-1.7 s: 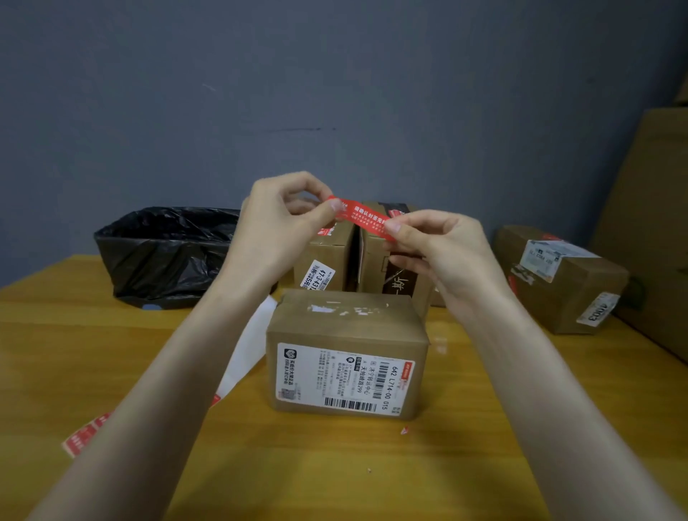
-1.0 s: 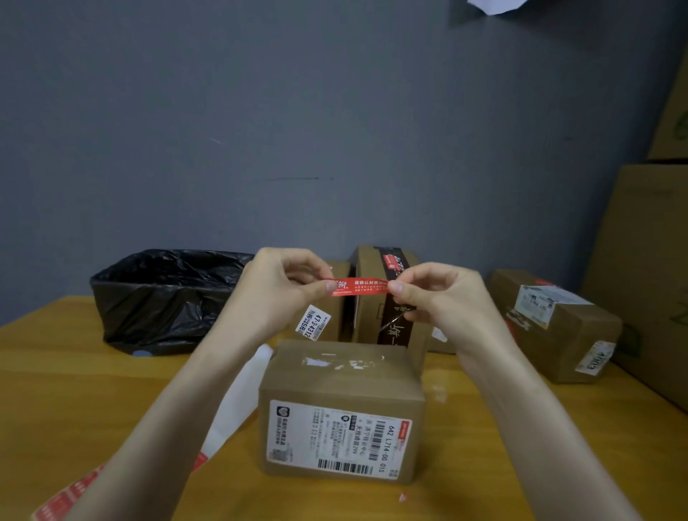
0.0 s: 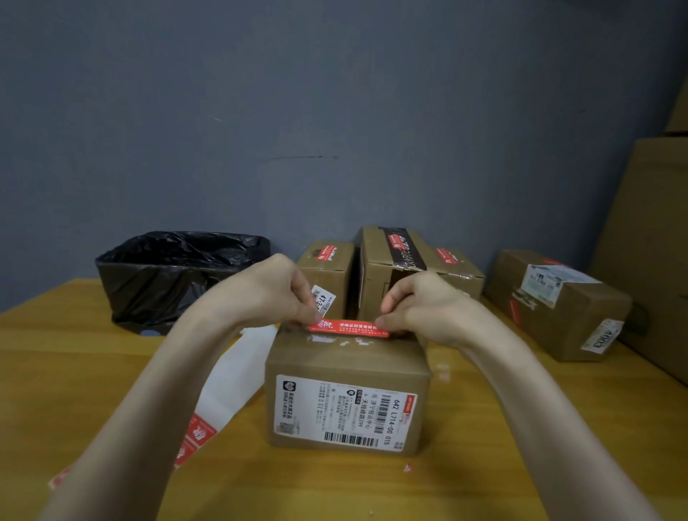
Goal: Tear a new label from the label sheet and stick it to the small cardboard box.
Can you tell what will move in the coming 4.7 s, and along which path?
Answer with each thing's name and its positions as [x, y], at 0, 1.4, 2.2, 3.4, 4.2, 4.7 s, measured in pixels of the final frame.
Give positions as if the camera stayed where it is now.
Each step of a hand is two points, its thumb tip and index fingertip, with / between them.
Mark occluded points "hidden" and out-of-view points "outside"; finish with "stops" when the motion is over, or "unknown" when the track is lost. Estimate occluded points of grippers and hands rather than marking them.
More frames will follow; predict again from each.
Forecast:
red label sticker: [349, 328] [346, 337] stops
left hand: [324, 319]/[320, 322] [321, 329]/[319, 329] [337, 297]/[306, 307] [350, 330]/[314, 327] [322, 336]/[295, 319] [313, 320]/[298, 312]
right hand: [368, 322]/[376, 318] [360, 332]/[375, 313] [351, 313]/[377, 317] [340, 330]/[378, 319] [371, 343]/[386, 323] [369, 330]/[383, 320]

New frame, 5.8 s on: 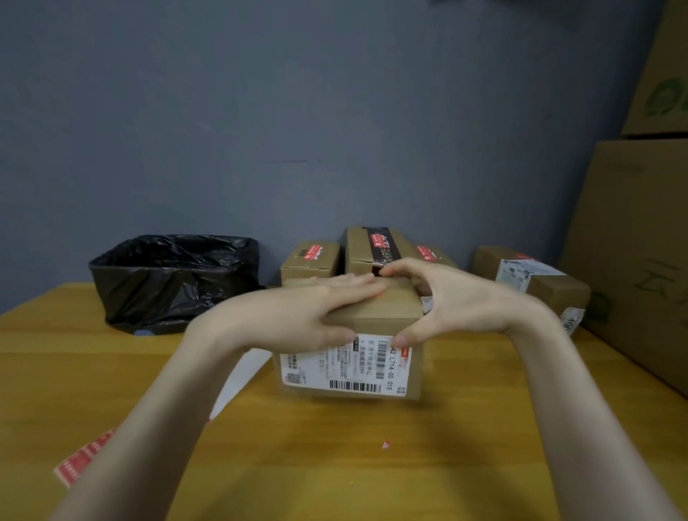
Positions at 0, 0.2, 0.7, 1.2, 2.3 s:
red label sticker: [368, 277] [377, 266] [521, 183] [507, 210] [478, 260]
small cardboard box with large shipping label: [353, 338] [379, 310] [509, 228] [504, 236] [479, 278]
left hand: [363, 333]/[395, 274] [344, 300]/[362, 243] [420, 248]/[411, 216] [443, 280]/[447, 265] [477, 290]/[487, 269]
right hand: [386, 344]/[371, 266] [417, 318]/[408, 247] [527, 219]/[581, 184] [483, 246]/[549, 226] [483, 297]/[501, 270]

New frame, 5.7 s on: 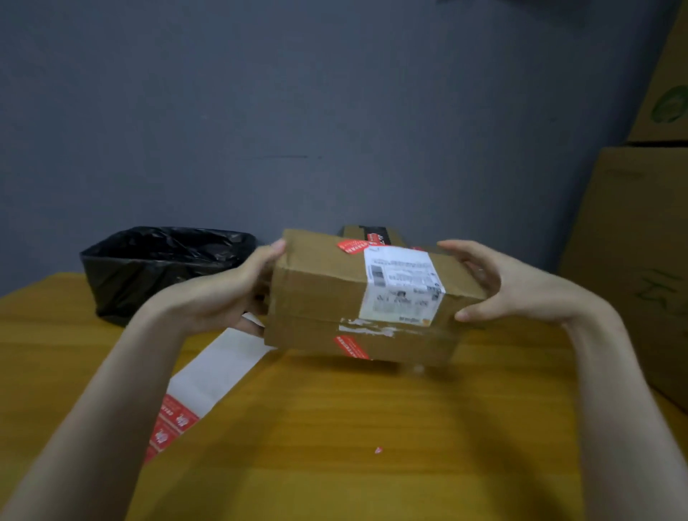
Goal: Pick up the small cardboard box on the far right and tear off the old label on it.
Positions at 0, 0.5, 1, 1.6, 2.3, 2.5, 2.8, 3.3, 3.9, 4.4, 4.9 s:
long cardboard box with white label: [371, 299] [363, 354] [354, 369] stops
worn red label sticker: [358, 246] [364, 345] [351, 373] [352, 376] [352, 378] [352, 378] [351, 378] [347, 376] [346, 378] [353, 394] [347, 324]
right hand: [449, 325]/[431, 248] [431, 357]/[401, 310] [423, 357]/[399, 327] [375, 356]/[375, 362] [365, 358]/[374, 370] [368, 361]/[375, 370] [366, 362]/[375, 372] [340, 345]/[365, 351] [349, 364]/[360, 374] [349, 394]/[359, 396] [354, 331]/[344, 333]

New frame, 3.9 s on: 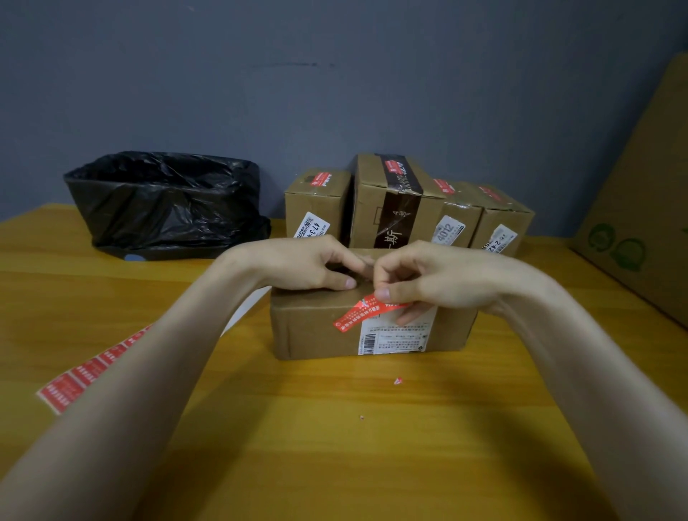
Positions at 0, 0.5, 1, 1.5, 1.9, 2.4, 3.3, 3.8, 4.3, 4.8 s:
worn red label sticker: [367, 309] [375, 325] [369, 251] [348, 233] [356, 251] [355, 248] [363, 221] [365, 212] [355, 201] [344, 202]
left hand: [358, 287]/[392, 290] [358, 286]/[396, 284] [371, 254]/[369, 255] [354, 239]/[353, 241] [347, 293]/[360, 266] [344, 280]/[361, 260] [326, 236]/[361, 231] [346, 226]/[370, 222] [349, 204]/[354, 197] [336, 180]/[350, 163]
right hand: [370, 295]/[383, 304] [372, 324]/[383, 327] [376, 259]/[365, 261] [377, 271]/[375, 280] [355, 309]/[358, 308] [363, 308]/[366, 307] [362, 216]/[374, 218] [372, 211]/[383, 206] [355, 206]/[373, 171] [342, 209]/[351, 209]

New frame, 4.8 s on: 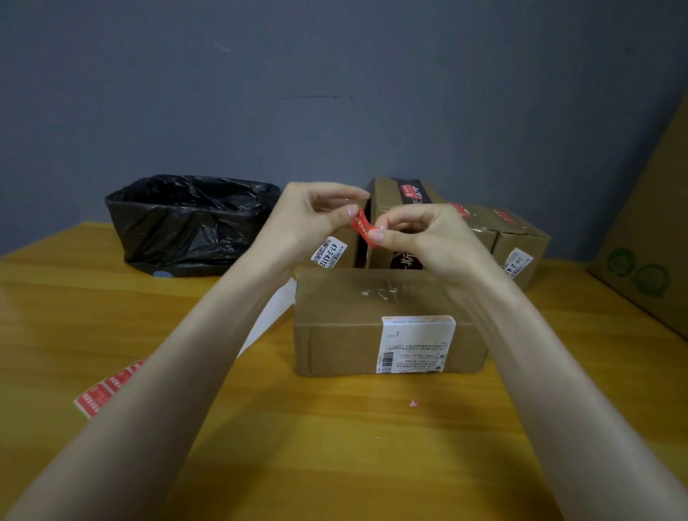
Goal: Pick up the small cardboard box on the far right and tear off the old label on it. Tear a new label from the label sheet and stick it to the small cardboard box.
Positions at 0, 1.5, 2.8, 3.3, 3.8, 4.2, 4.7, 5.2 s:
sheet of red labels: [263, 319] [263, 319] [263, 319] [263, 319] [263, 319] [263, 319] [263, 319] [222, 336]
worn red label sticker: [363, 227] [365, 228] [238, 202] [214, 193] hidden hidden hidden hidden
left hand: [357, 207]/[370, 191] [362, 228]/[371, 230] [240, 198]/[232, 189] [204, 187]/[212, 181] [253, 189]/[266, 180] [341, 300]/[352, 248] [346, 303]/[342, 256] [256, 345]/[223, 308]
right hand: [362, 234]/[370, 235] [356, 220]/[363, 209] [241, 199]/[239, 187] [251, 173]/[241, 174] [277, 187]/[265, 182] [379, 233]/[367, 225] [401, 316]/[390, 281] [400, 305]/[391, 280]

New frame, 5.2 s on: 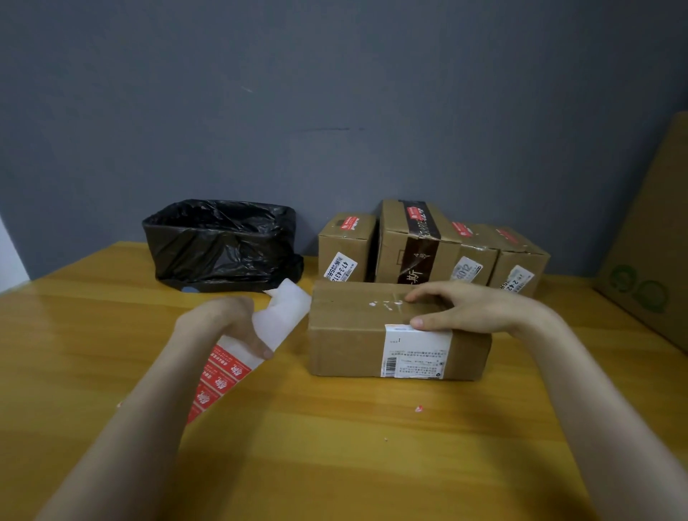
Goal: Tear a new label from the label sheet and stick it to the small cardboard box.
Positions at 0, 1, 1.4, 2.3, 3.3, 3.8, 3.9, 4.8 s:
sheet of red labels: [244, 346] [351, 279] [376, 285] [337, 305] [281, 299] [275, 325] stops
red label sticker: [229, 363] [359, 255] [380, 263] [359, 283] [393, 257] [399, 248] [398, 246] [396, 242]
left hand: [274, 355]/[244, 321] [356, 203]/[360, 223] [350, 232]/[356, 245] [336, 244]/[338, 256] [255, 283]/[262, 294] [286, 246]/[287, 251] [337, 227]/[337, 247] [367, 240]/[363, 239]
right hand: [405, 318]/[397, 296] [388, 253]/[379, 265] [406, 242]/[413, 233] [359, 273]/[364, 270] [399, 235]/[422, 192] [415, 230]/[417, 227] [415, 230]/[416, 227] [422, 236]/[420, 237]

